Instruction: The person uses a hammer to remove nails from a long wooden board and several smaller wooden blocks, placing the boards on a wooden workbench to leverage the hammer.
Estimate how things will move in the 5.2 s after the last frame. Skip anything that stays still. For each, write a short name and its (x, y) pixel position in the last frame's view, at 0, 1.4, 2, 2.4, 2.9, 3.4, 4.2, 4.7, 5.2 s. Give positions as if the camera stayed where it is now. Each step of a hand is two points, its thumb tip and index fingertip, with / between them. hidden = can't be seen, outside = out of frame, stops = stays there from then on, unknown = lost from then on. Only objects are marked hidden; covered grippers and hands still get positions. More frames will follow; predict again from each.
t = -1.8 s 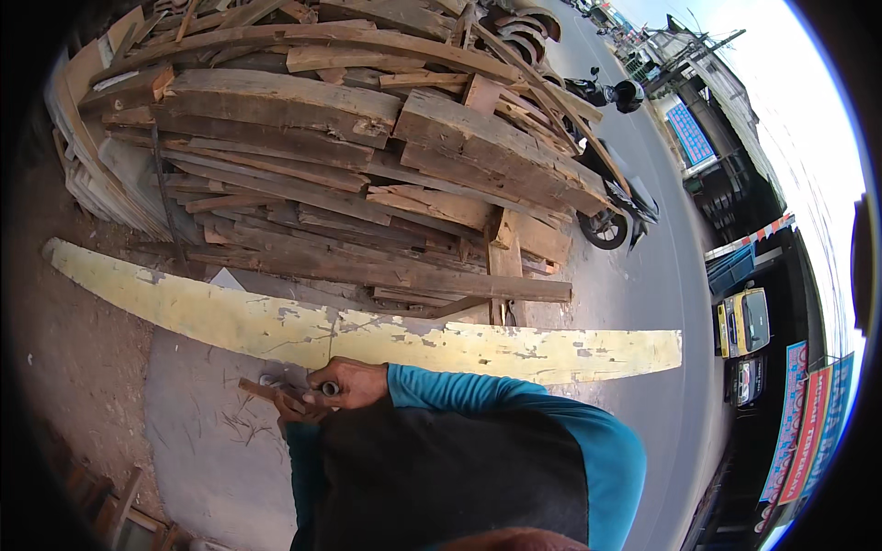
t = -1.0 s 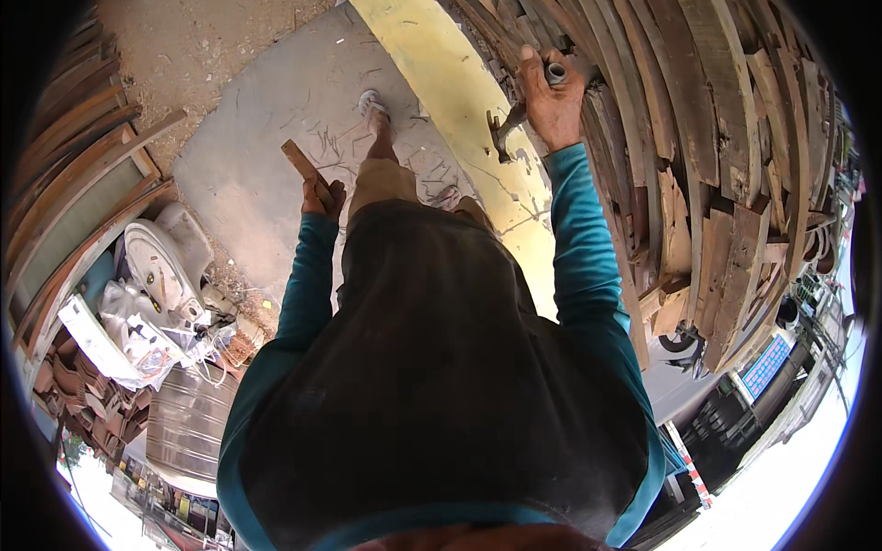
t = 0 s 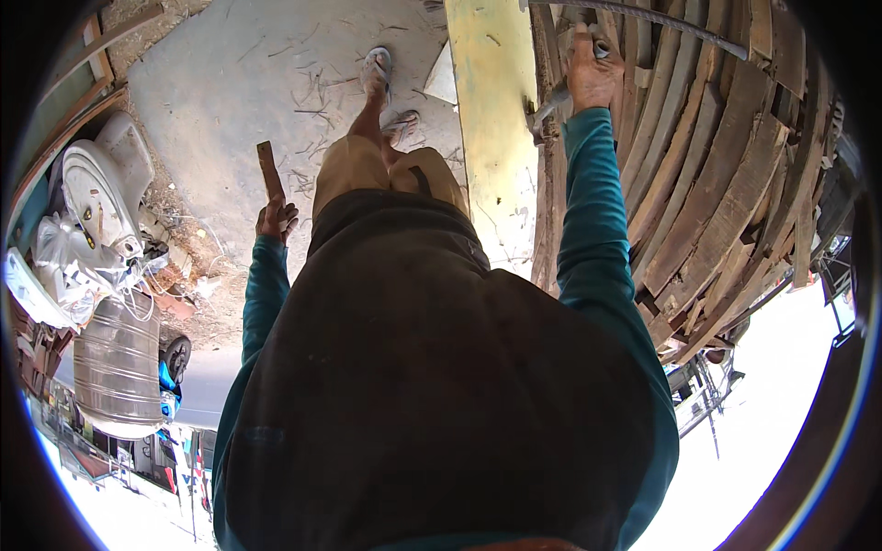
claw hammer with dark handle: (561, 94) (565, 107) (595, 100) (550, 74) (573, 89) (613, 175) (578, 177) (479, 62) (479, 32)
small brown wooden block: (271, 178) (496, 157) (521, 140) (546, 158) (551, 133) (550, 144) (544, 160) (495, 131) (506, 117)
left hand: (277, 197)/(283, 199) (435, 169)/(434, 131) (449, 155)/(458, 123) (474, 166)/(487, 137) (490, 159)/(497, 122) (496, 158)/(499, 118) (432, 173)/(435, 144) (477, 163)/(479, 136) (478, 161)/(482, 133)
right hand: (577, 33)/(577, 43) (602, 41)/(593, 55) (652, 56)/(639, 70) outside (611, 33)/(601, 50) (677, 186)/(655, 199) (608, 140)/(599, 165) (426, 119)/(426, 108) (442, 27)/(461, 31)

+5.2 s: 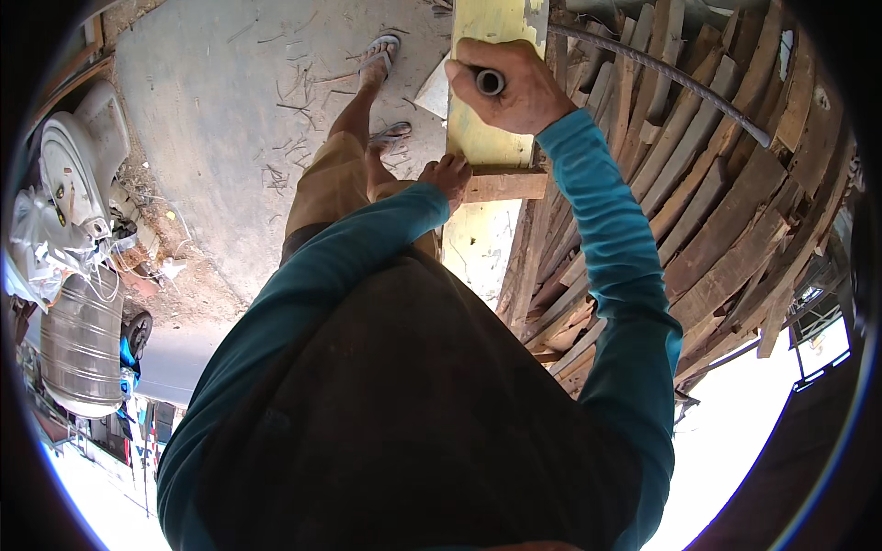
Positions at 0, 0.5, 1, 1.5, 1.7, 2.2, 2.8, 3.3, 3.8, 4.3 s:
claw hammer with dark handle: (491, 83) (481, 92) (512, 85) (532, 60) (503, 28) (579, 87) (561, 113) (569, 91) (555, 48) (546, 28)
small brown wooden block: (499, 186) (484, 185) (496, 178) (495, 173) (493, 176) (477, 174) (487, 165) (492, 160) (502, 152) (495, 83)
left hand: (458, 198)/(467, 169) (463, 185)/(471, 161) (461, 192)/(466, 170) (464, 205)/(468, 172) (463, 201)/(470, 171) (443, 191)/(453, 158) (434, 188)/(448, 149) (436, 185)/(448, 147) (446, 177)/(458, 144) (451, 117)/(458, 80)
right hand: (448, 70)/(469, 77) (396, 149)/(403, 134) (431, 142)/(436, 129) (475, 61)/(503, 65) (465, 17)/(495, 31) (693, 73)/(663, 74) (680, 158)/(648, 144) (701, 108)/(656, 100) outside outside

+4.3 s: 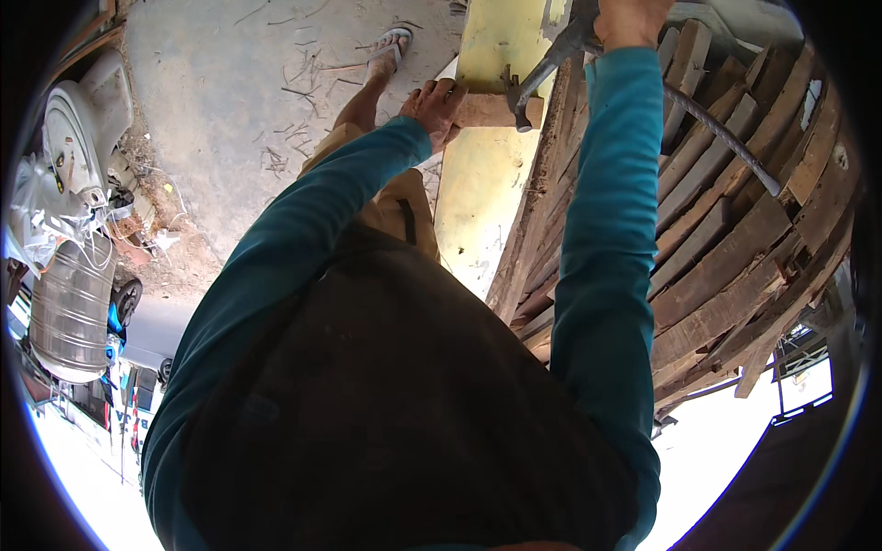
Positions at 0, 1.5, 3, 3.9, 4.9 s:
claw hammer with dark handle: (562, 48) (529, 291) (414, 367) hidden (541, 123)
small brown wooden block: (493, 110) (452, 161) (365, 195) (198, 126) (205, 39)
left hand: (452, 124)/(464, 87) (418, 181)/(443, 148) (341, 212)/(335, 190) (213, 130)/(201, 121) (238, 62)/(226, 71)
right hand: outside (560, 281)/(543, 295) (410, 362)/(407, 357) (477, 168)/(480, 179) (570, 108)/(555, 118)

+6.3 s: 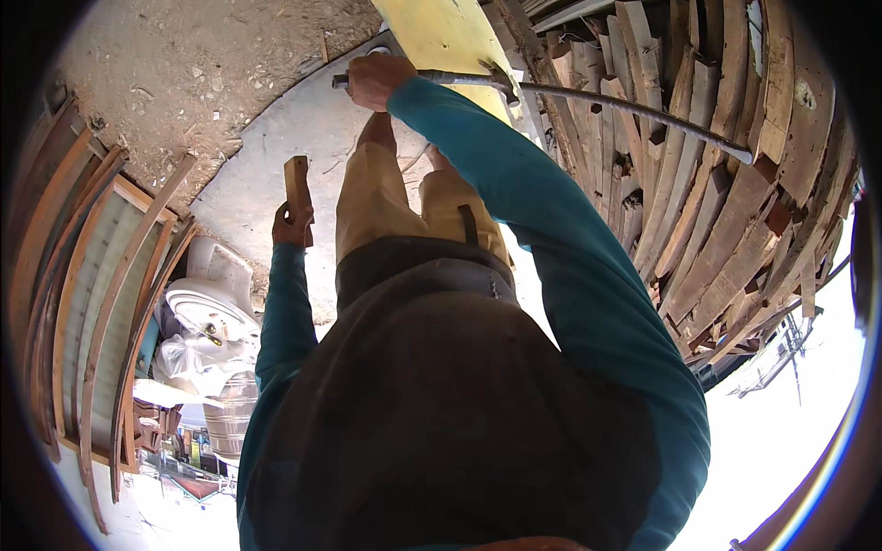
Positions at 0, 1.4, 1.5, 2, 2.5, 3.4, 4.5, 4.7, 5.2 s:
claw hammer with dark handle: (433, 77) (406, 48) (434, 62) (504, 54) (538, 97) (562, 236) (433, 8) outside (417, 3)
small brown wooden block: (298, 193) (487, 119) (524, 92) (507, 95) (495, 90) (536, 119) (443, 66) (445, 69) (454, 73)
left hand: (311, 208)/(290, 203) (475, 138)/(475, 105) (484, 126)/(480, 96) (483, 117)/(479, 86) (482, 114)/(478, 85) (448, 209)/(453, 198) (442, 95)/(434, 59) (443, 99)/(439, 65) (442, 100)/(442, 69)
right hand: (354, 86)/(363, 83) (396, 56)/(407, 45) (369, 63)/(381, 49) outside (519, 72)/(531, 83) (539, 243)/(548, 240) outside outside outside

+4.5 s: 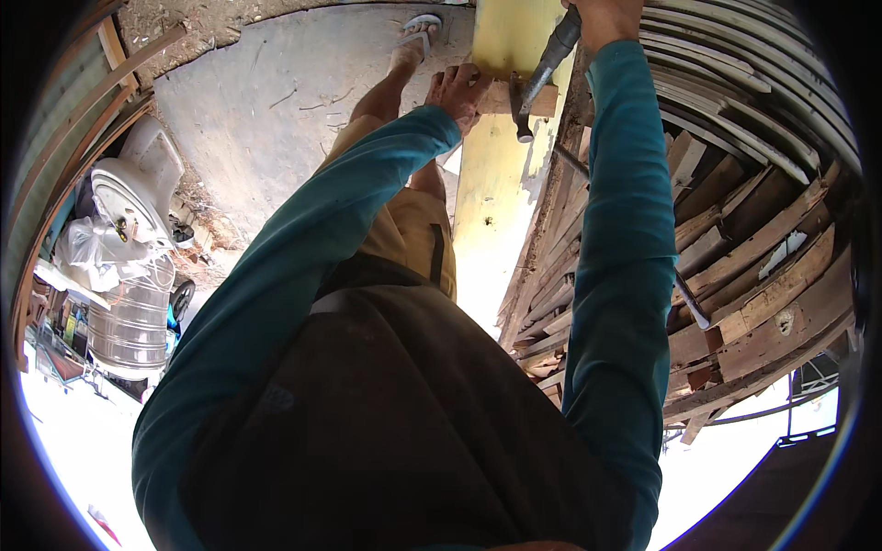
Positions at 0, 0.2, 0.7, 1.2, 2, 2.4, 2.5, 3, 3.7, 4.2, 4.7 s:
claw hammer with dark handle: (557, 48) (548, 25) (539, 25) (538, 251) (503, 325) (504, 342) (513, 336) (686, 11) outside hidden (584, 128)
small brown wooden block: (509, 98) (506, 98) (508, 104) (511, 105) (494, 84) (504, 80) (503, 81) outside outside outside (503, 49)
left hand: (475, 111)/(494, 74) (473, 115)/(494, 83) (472, 116)/(493, 88) (480, 120)/(506, 82) (438, 186)/(454, 159) (476, 113)/(485, 65) (474, 104)/(482, 60) outside outside outside (455, 63)/(511, 42)
right hand: outside outside outside (547, 280)/(541, 280) (488, 315)/(491, 317) (488, 331)/(493, 333) (498, 323)/(502, 326) (769, 70)/(726, 65) unknown

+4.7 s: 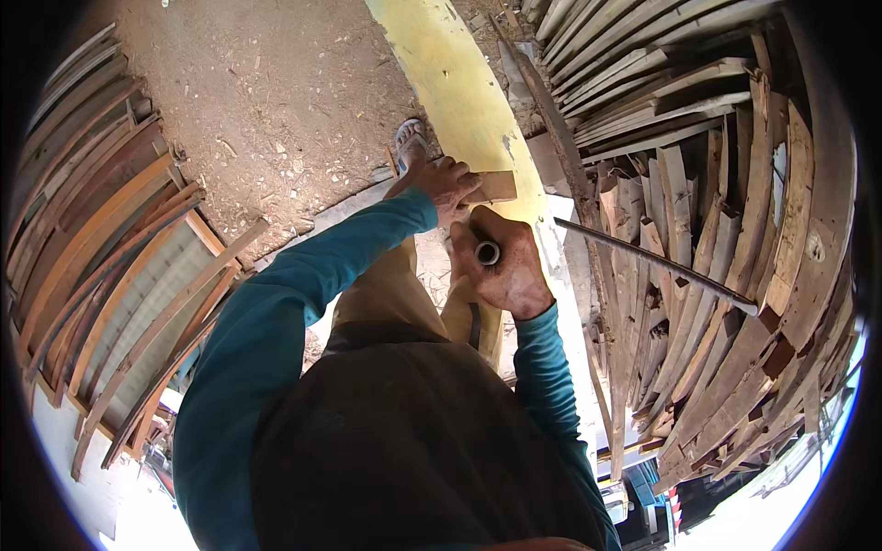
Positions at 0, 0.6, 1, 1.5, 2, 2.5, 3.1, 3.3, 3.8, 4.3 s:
claw hammer with dark handle: (484, 248) (571, 416) (534, 373) (503, 334) (538, 192) outside outside outside outside outside
small brown wooden block: (478, 187) (518, 426) (413, 169) (288, 151) (293, 46) outside outside outside outside outside
left hand: (454, 214)/(481, 179) (494, 393)/(487, 367) (407, 186)/(397, 203) (286, 169)/(273, 176) (288, 74)/(271, 64) (361, 3)/outside outside outside outside outside
right hand: (463, 234)/(479, 244) (580, 387)/(574, 403) (538, 343)/(534, 356) (512, 294)/(502, 309) (565, 134)/(548, 163) outside outside outside outside outside

